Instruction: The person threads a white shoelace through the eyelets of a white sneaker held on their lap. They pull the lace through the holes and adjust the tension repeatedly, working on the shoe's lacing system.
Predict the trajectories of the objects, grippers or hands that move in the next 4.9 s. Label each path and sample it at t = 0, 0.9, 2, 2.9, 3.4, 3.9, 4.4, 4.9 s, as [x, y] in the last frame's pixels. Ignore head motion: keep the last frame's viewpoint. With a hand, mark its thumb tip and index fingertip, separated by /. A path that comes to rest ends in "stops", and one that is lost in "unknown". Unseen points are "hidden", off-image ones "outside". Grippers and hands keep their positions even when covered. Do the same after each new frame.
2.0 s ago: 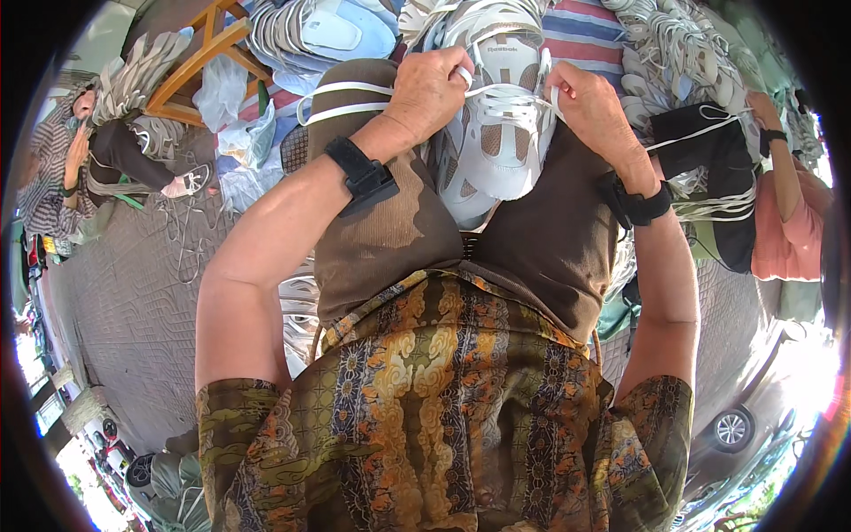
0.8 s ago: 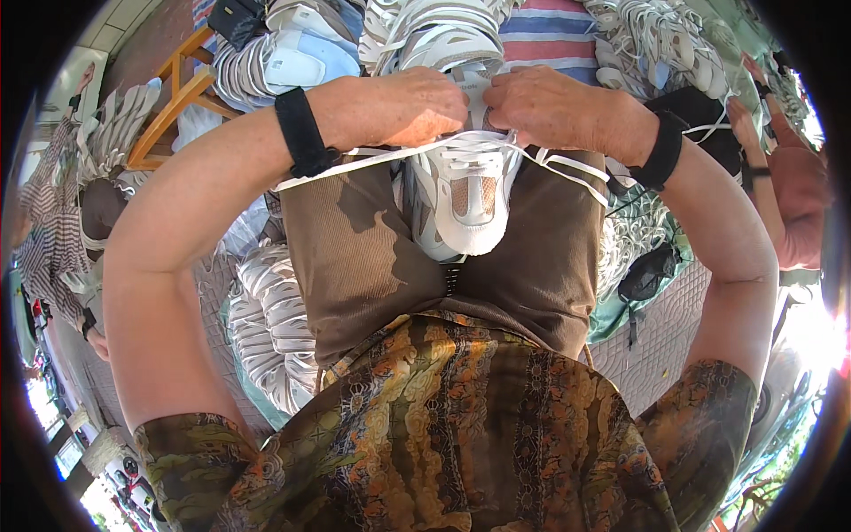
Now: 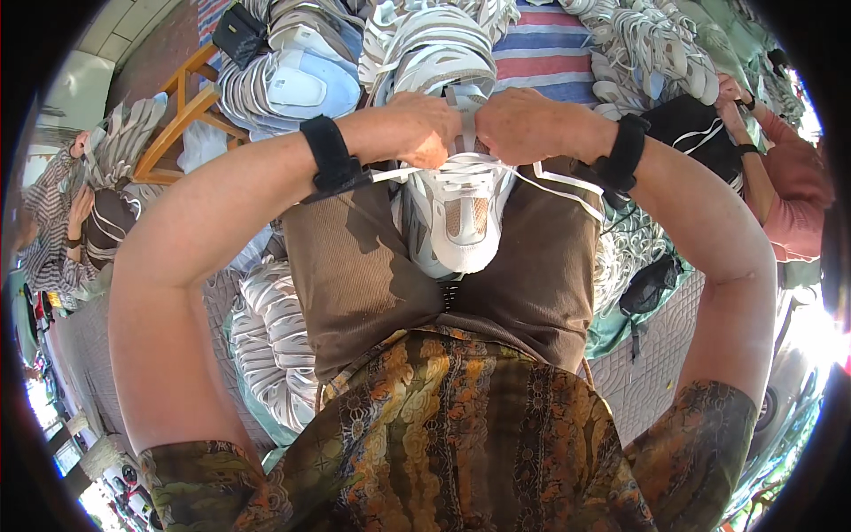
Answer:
white shoelace: [465, 165] [421, 184] [472, 147] [448, 141] [442, 142] [446, 129] [428, 135] [458, 135]
white and tan sneaker upper: [465, 189] [448, 202] [448, 202] [457, 191] [452, 187] [452, 179] [440, 189] [448, 185]
left hand: [427, 154]/[430, 146] [547, 361]/[551, 357] [433, 130]/[440, 133] [258, 184]/[258, 194] [195, 183]/[199, 192] [214, 131]/[213, 127] [409, 138]/[406, 135] [434, 146]/[427, 142]
right hand: [498, 150]/[502, 149] [288, 135]/[298, 123] [570, 132]/[569, 165] [505, 124]/[516, 124] [508, 147]/[516, 146] [508, 149]/[515, 146] [446, 156]/[468, 147] [484, 119]/[470, 117]

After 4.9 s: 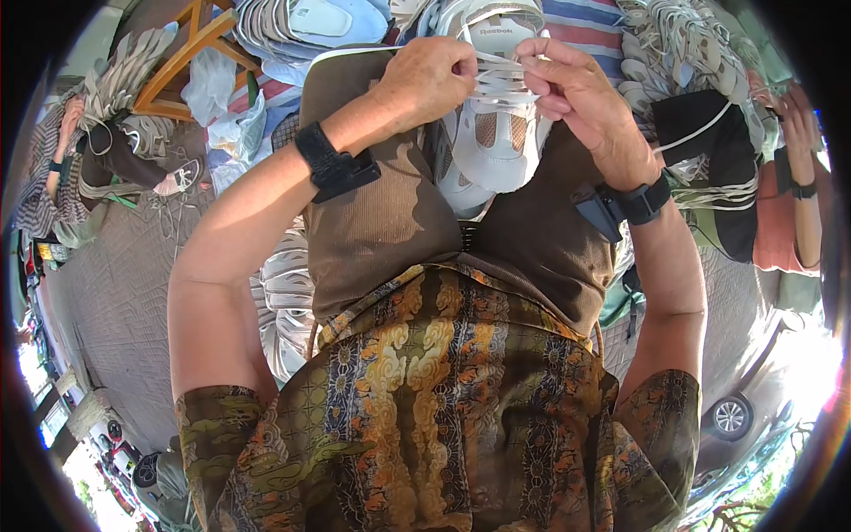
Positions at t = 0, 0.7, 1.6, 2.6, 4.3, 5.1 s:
white shoelace: [500, 72] [513, 75] [508, 74] [509, 83] [541, 99] [634, 146]
white and tan sneaker upper: [500, 106] [498, 107] [500, 106] [507, 111] [522, 124] [522, 124]
left hand: [471, 80]/[463, 76] [448, 73]/[453, 71] [480, 69]/[478, 62] [470, 89]/[470, 68] unknown
right hand: [531, 59]/[516, 56] [757, 133]/[743, 104] [785, 157]/[779, 135] [519, 48]/[509, 43] unknown

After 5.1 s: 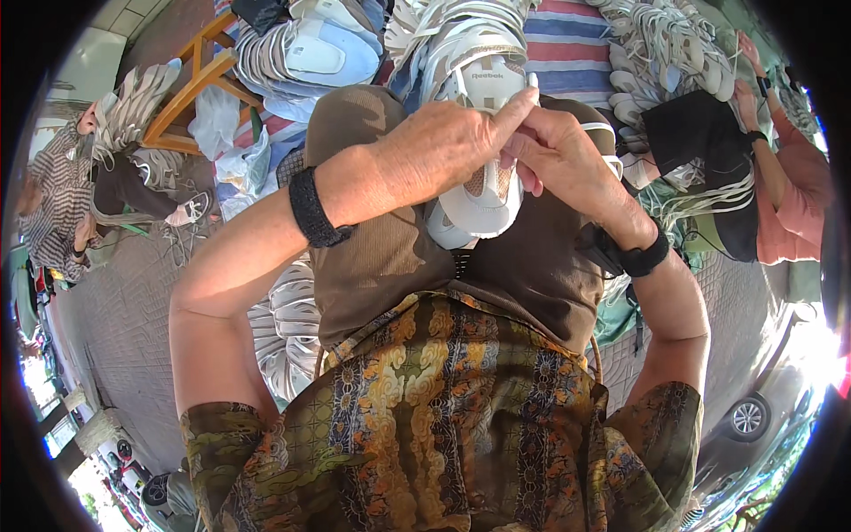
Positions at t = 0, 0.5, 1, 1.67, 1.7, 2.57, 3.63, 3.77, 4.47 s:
white shoelace: [609, 162] [500, 127] [490, 127] [495, 135] [494, 134] [496, 134] [554, 127] stops
white and tan sneaker upper: [484, 162] [483, 145] [485, 146] [489, 154] [488, 153] [489, 156] [488, 176] [485, 186] [489, 171]
left hand: [479, 145]/[529, 96] [470, 90]/[488, 74] [477, 85]/[469, 65] [484, 80]/[468, 87] [484, 80]/[467, 87] [489, 78]/[467, 88] [485, 77]/[468, 85] [483, 73]/[466, 84] [474, 76]/[467, 87]
right hand: [503, 140]/[491, 135] [543, 109]/[543, 107] [521, 108]/[519, 99] [530, 120]/[521, 111] [529, 120]/[520, 112] [523, 114]/[519, 105] [474, 127]/[465, 113] [454, 132]/[441, 121] [491, 128]/[484, 120]

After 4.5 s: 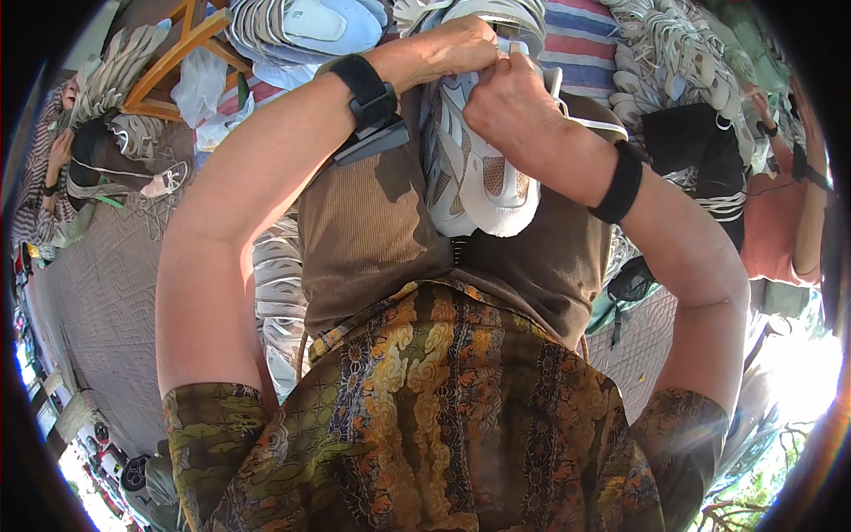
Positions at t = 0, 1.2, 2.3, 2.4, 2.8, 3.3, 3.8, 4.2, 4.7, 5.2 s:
white shoelace: [574, 120] [511, 117] [522, 115] [522, 112] [517, 107] [496, 102] [519, 106] [662, 105] [565, 122] [497, 122]
white and tan sneaker upper: [500, 160] [504, 140] [500, 141] [503, 139] [501, 137] [496, 135] [516, 148] stops
left hand: [489, 59]/[480, 70] [479, 106]/[462, 101] [486, 100]/[479, 94] [488, 100]/[473, 93] [418, 88]/[409, 87] [150, 142]/[147, 144] [324, 74]/[334, 53] [643, 86]/[639, 83] [280, 148]/[292, 133] [521, 97]/[536, 88]
right hand: [505, 115]/[499, 107] [552, 102]/[550, 90] [668, 147]/[666, 139] [670, 125]/[671, 118] [654, 68]/[637, 69] [546, 97]/[548, 81] [619, 135]/[613, 127] [775, 106]/[724, 66] [768, 184]/[746, 155] [518, 111]/[514, 105]

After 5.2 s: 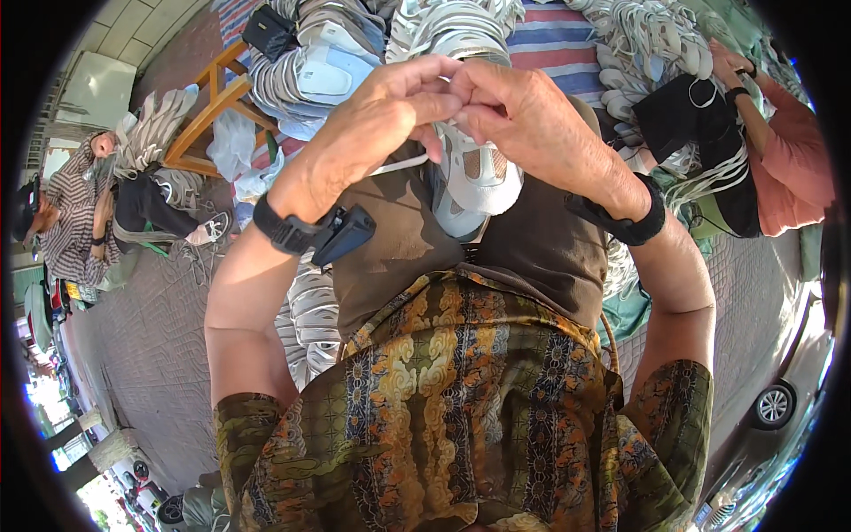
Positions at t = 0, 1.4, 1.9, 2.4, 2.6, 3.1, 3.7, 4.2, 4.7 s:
white shoelace: [455, 122] [476, 129] stops
left hand: [462, 98]/[481, 90] [443, 110]/[448, 120] [439, 104]/[446, 112] [443, 99]/[444, 101] [448, 106]/[449, 105] [449, 104]/[453, 106] [457, 101]/[453, 96] [467, 100]/[470, 104] [464, 102]/[471, 103]
right hand: [470, 110]/[465, 106] [500, 107]/[497, 105] [498, 106]/[497, 104] [500, 106]/[497, 104] [500, 106]/[497, 104] [499, 104]/[498, 103] [502, 103]/[501, 100] [500, 107]/[501, 96] [496, 102]/[495, 91]

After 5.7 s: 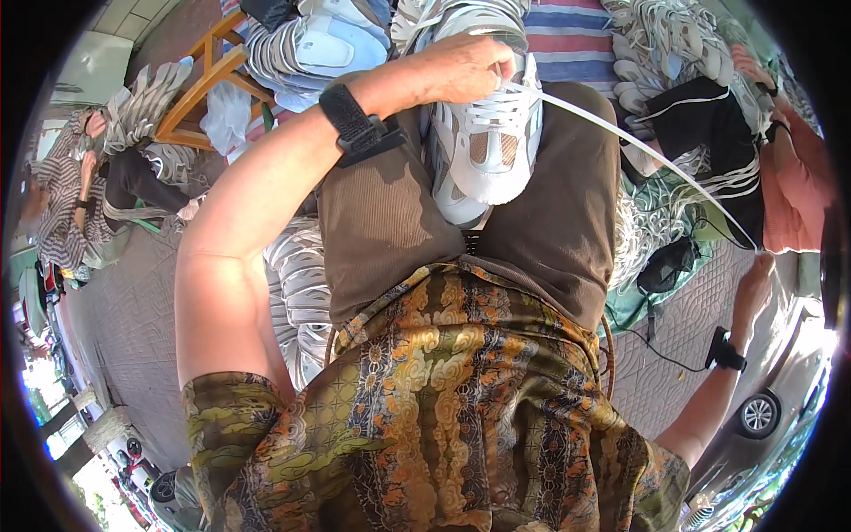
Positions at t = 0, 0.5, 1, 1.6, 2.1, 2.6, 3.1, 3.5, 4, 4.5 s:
white shoelace: [508, 101] [498, 98] [501, 102] [495, 105] [499, 111] [506, 100] [500, 101] [491, 100] [482, 106] [485, 107]
white and tan sneaker upper: [496, 122] [492, 122] [496, 127] [489, 129] [492, 132] [494, 134] [492, 125] [483, 126] [484, 133] [486, 137]
left hand: [491, 74]/[504, 73] [430, 88]/[435, 79] [461, 88]/[465, 87] [474, 90]/[469, 90] [476, 90]/[471, 74] [472, 119]/[481, 99] [463, 50]/[466, 55] [463, 74]/[454, 72] [457, 94]/[448, 101] [464, 97]/[462, 103]
right hand: [761, 263]/[761, 261] [699, 194]/[701, 191] [551, 94]/[556, 95] [543, 98]/[551, 101] [564, 69]/[550, 52] [595, 97]/[582, 74] [661, 152]/[653, 133] [556, 93]/[552, 84] [521, 94]/[529, 110] [522, 105]/[532, 119]

